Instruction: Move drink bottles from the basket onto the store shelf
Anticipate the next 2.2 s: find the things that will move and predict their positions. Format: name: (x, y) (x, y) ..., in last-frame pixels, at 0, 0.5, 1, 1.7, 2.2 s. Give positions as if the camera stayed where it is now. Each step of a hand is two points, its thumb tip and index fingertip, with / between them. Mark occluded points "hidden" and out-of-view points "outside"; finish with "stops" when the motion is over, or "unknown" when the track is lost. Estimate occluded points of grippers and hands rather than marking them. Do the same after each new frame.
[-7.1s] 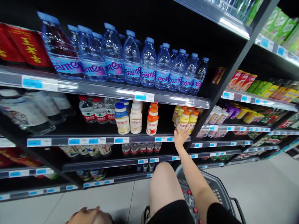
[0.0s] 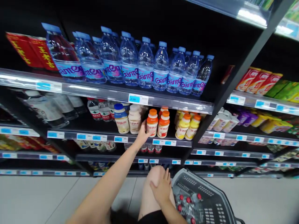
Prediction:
orange drink bottle with orange cap: (152, 123) (156, 124) (159, 125) stops
left hand: (154, 130)/(149, 120) (164, 130)/(158, 121) (163, 131)/(160, 123) (165, 119)/(165, 118) (161, 115)/(162, 116)
right hand: (153, 182)/(163, 169) (164, 167)/(169, 165) (167, 168)/(171, 166) (162, 167)/(167, 165) (162, 166)/(167, 165)

